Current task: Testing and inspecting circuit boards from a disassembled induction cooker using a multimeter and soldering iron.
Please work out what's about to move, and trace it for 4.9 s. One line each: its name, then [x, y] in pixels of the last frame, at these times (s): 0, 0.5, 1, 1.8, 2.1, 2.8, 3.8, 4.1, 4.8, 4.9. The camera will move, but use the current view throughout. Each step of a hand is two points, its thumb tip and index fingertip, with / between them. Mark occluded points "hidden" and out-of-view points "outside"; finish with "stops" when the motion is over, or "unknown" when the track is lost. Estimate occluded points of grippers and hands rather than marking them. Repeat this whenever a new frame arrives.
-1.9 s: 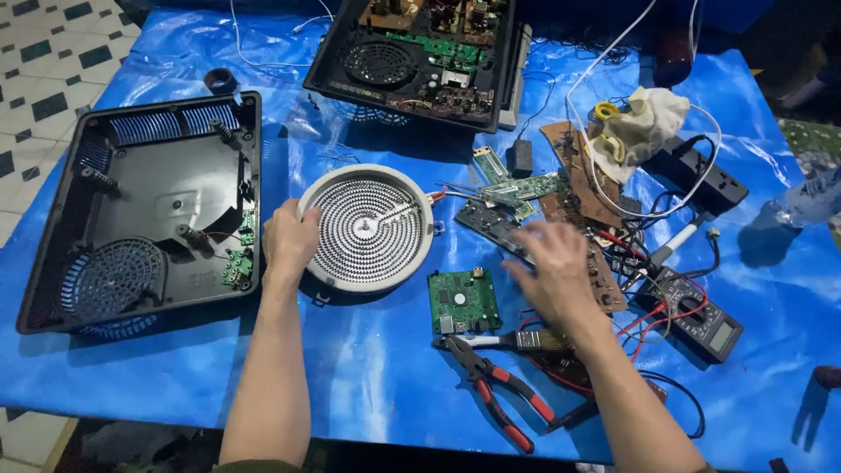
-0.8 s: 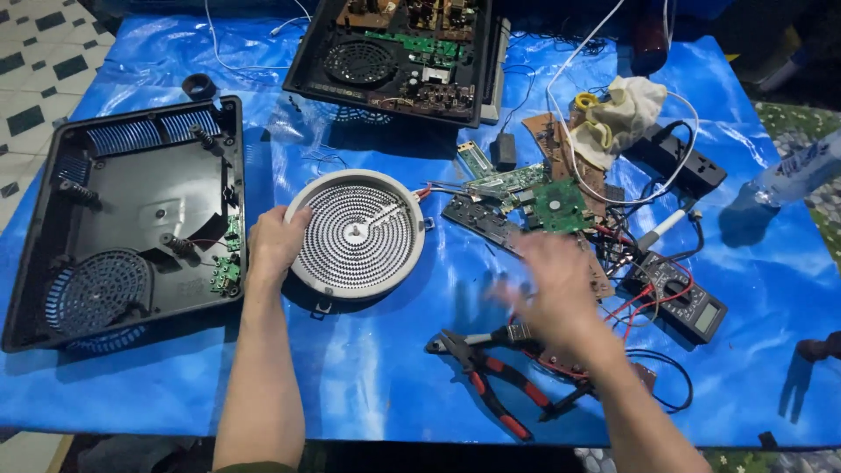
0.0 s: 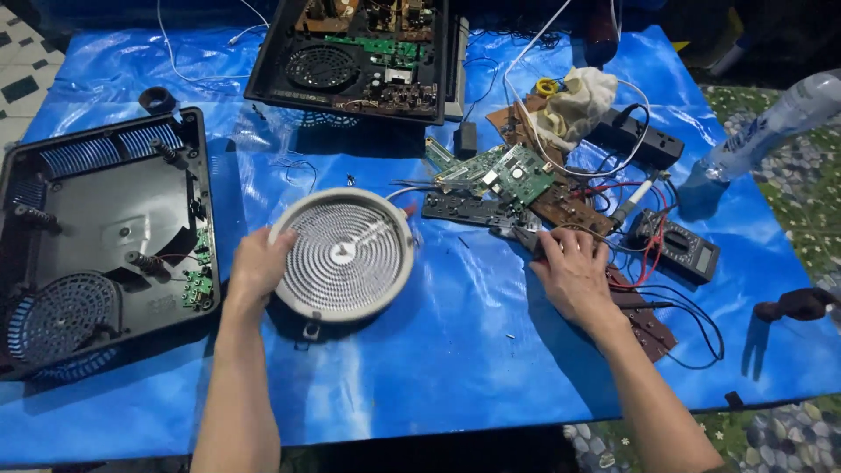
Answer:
round heating coil plate: [343, 252] [412, 287] [422, 293] stops
square green circuit board: [518, 175] [518, 175] [519, 173] [381, 194] [382, 195] [359, 187] [361, 181] stops
red and black pliers: [498, 301] [529, 269] stops
small paintbrush: [522, 236] [538, 239] [534, 210] stops
long light brown circuit board: [568, 210] [568, 210] [568, 210] [568, 210] [536, 182] [556, 207] [529, 192] [530, 193] [547, 183] [541, 187]
long black circuit board: [473, 210] [473, 210] [473, 210] [473, 210] [473, 210] [462, 209] [450, 220] stops
left hand: [308, 237]/[297, 241] [354, 284]/[339, 269] [384, 216]/[388, 210] [387, 220]/[392, 220] [371, 212]/[362, 201] [363, 219]/[349, 189] [385, 211]/[373, 192] stops
right hand: [531, 265]/[539, 236] [517, 289]/[517, 258] [530, 173]/[548, 160] [433, 176]/[434, 156] [522, 199]/[531, 185] [501, 218]/[498, 210] [534, 203]/[544, 188] [534, 207]/[545, 187] [563, 189]/[566, 174] [560, 194]/[560, 175]

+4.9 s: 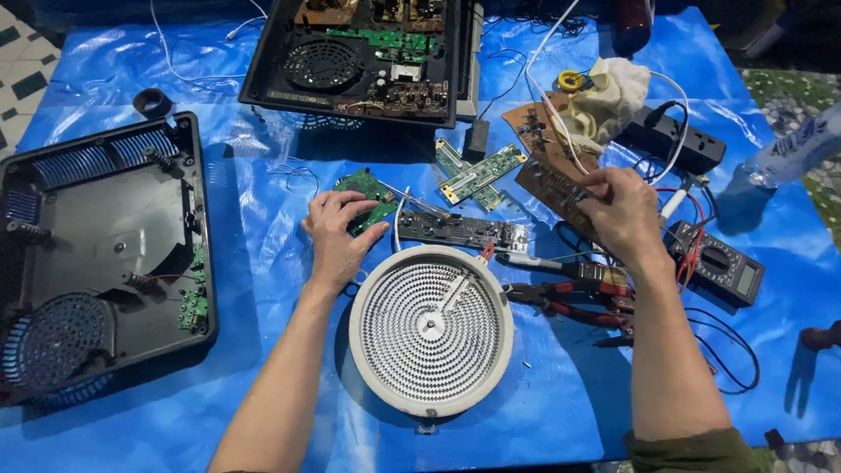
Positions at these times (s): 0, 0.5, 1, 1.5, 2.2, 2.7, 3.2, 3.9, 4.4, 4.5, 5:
pair of narrow green circuit boards: [480, 175] [482, 174] [483, 175] [460, 164] [370, 164] [352, 159] [362, 159] [379, 161] [412, 161] [411, 162] [400, 168]
long light brown circuit board: [562, 197] [572, 198] [573, 199] [566, 201] [469, 194] [454, 176] [486, 181] [521, 151] [478, 200] [474, 202] [481, 205]
metal tweezers: [423, 204] [423, 204] [423, 204] [423, 204] [423, 204] [423, 204] [423, 204] [423, 204] [423, 204] [423, 204] [477, 210]
left hand: [388, 222]/[375, 207] [455, 193]/[458, 175] [461, 201]/[455, 170] [435, 173]/[438, 148] [363, 171]/[362, 150] [348, 166]/[344, 146] [354, 168]/[352, 147] [357, 173]/[361, 153] [388, 163]/[400, 147] [387, 162]/[398, 148] [388, 184]/[388, 181]
right hand: [584, 204]/[585, 183] [593, 207]/[590, 183] [587, 209]/[586, 185] [584, 209]/[584, 186] [478, 188]/[472, 175] [466, 173]/[464, 162] [509, 172]/[506, 156] [534, 163]/[536, 146] [488, 196]/[478, 183] [480, 199]/[482, 173] [452, 197]/[453, 188]

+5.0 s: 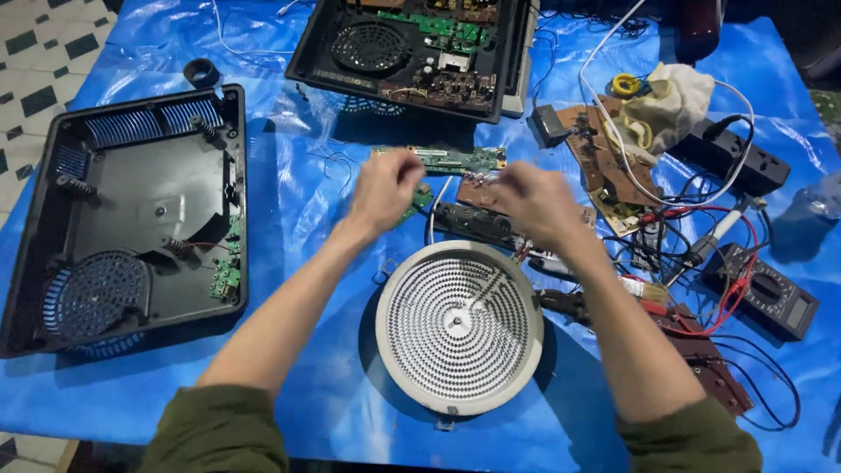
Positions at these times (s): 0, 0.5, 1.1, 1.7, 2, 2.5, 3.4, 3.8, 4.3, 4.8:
square green circuit board: [415, 201] [415, 201] [415, 201] [415, 201] [415, 201] [387, 195] [393, 198] [392, 199] stops
long black circuit board: [484, 226] [484, 226] [484, 226] [511, 231] [505, 229] [502, 230] [494, 235] stops
metal tweezers: [506, 209] [574, 211] [580, 206] [554, 208] [547, 198] [575, 178] [596, 184] [580, 197] [620, 212] [671, 215]
left hand: [427, 175]/[427, 172] [461, 255]/[457, 235] [512, 297]/[530, 292] [460, 231]/[464, 208] [437, 225]/[440, 205] [450, 236]/[455, 202] [387, 197]/[374, 170] [383, 207]/[376, 174] [416, 201]/[415, 173] [436, 267]/[447, 244]
right hand: [492, 195]/[494, 185] [592, 256]/[575, 245] [587, 250]/[570, 239] [572, 228]/[554, 219] [568, 226]/[553, 214] [593, 208]/[577, 196] [611, 209]/[595, 196] [599, 212]/[593, 205] [655, 200]/[649, 199] [667, 204]/[655, 222]

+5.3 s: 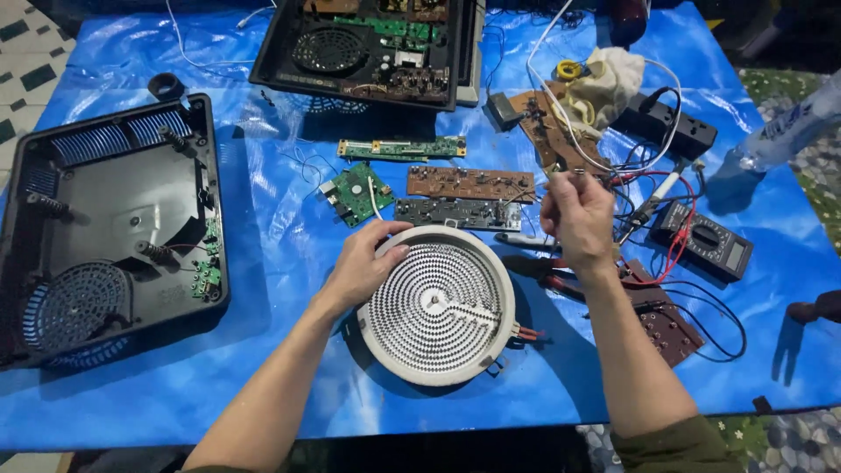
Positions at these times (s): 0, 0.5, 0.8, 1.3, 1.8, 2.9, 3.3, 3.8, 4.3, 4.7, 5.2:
red and black pliers: [549, 273] [549, 273] [549, 273] [549, 273] [549, 273] [549, 273] [555, 270] [570, 264] [798, 231] [760, 224] [784, 230]
small paintbrush: [539, 242] [539, 242] [539, 242] [539, 242] [539, 242] [539, 242] [568, 243] [592, 234] outside [797, 250] outside
left hand: [407, 248]/[412, 224] [407, 243]/[412, 226] [402, 238]/[406, 223] [393, 223]/[397, 205] [399, 228]/[400, 214] stops
right hand: [557, 173]/[547, 188] [489, 217]/[500, 201] [493, 221]/[499, 207] [514, 187]/[520, 177] [508, 191]/[512, 178] [626, 219]/[634, 214] [569, 275]/[571, 244] [605, 261]/[597, 245] outside [775, 242]/[785, 250] [687, 260]/[712, 232]

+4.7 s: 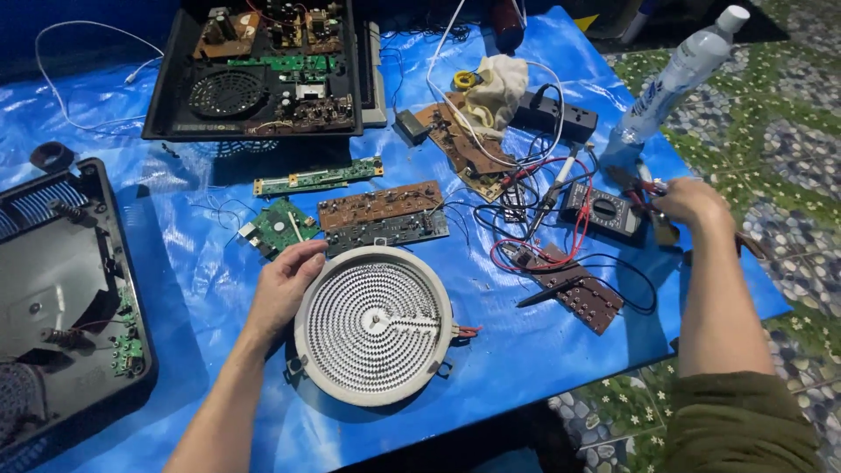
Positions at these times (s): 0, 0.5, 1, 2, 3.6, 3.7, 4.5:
black multimeter with leads: [603, 212] [599, 208] [611, 186] [644, 294] [528, 297] stops
soldering iron: [557, 184] [557, 184] [557, 184] [554, 215] [504, 28] [502, 63] [533, 60]
left hand: [322, 257]/[329, 247] [320, 257]/[328, 245] [318, 257]/[323, 246] [499, 230]/[494, 234] [490, 50]/[496, 28] [478, 85]/[482, 73] [505, 101]/[523, 79]
right hand: [661, 203]/[670, 207] [593, 232]/[609, 204] [591, 199]/[621, 178] [627, 313]/[648, 280] [541, 346]/[546, 279] [617, 337]/[607, 322] unknown

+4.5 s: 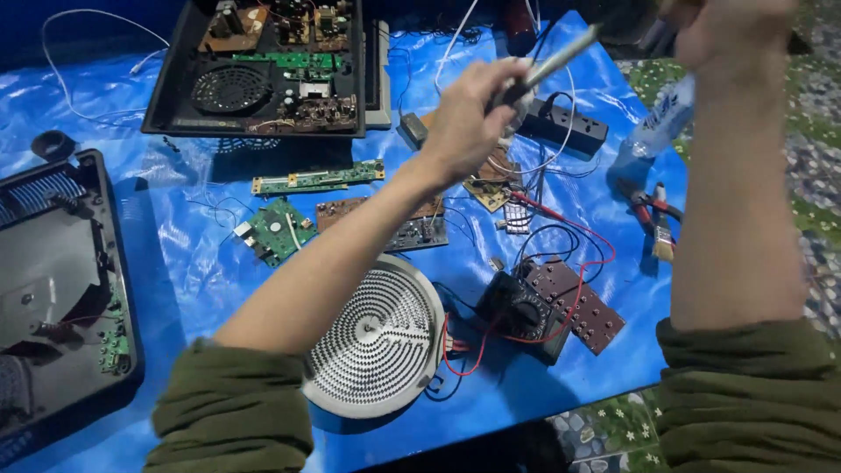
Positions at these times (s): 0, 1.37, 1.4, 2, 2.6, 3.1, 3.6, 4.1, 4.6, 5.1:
black multimeter with leads: [524, 314] [519, 307] [519, 307] [525, 276] [475, 229] [421, 210] [458, 234] [408, 194] [437, 207] [451, 213]
soldering iron: [539, 72] [546, 207] stops
left hand: [509, 111]/[528, 90] [347, 285]/[349, 270] [360, 287]/[361, 271] [505, 290]/[506, 260] [477, 261]/[459, 245] [428, 245]/[413, 233] [464, 261]/[455, 216] [424, 216]/[395, 180] [450, 228]/[426, 191] [464, 239]/[443, 201]

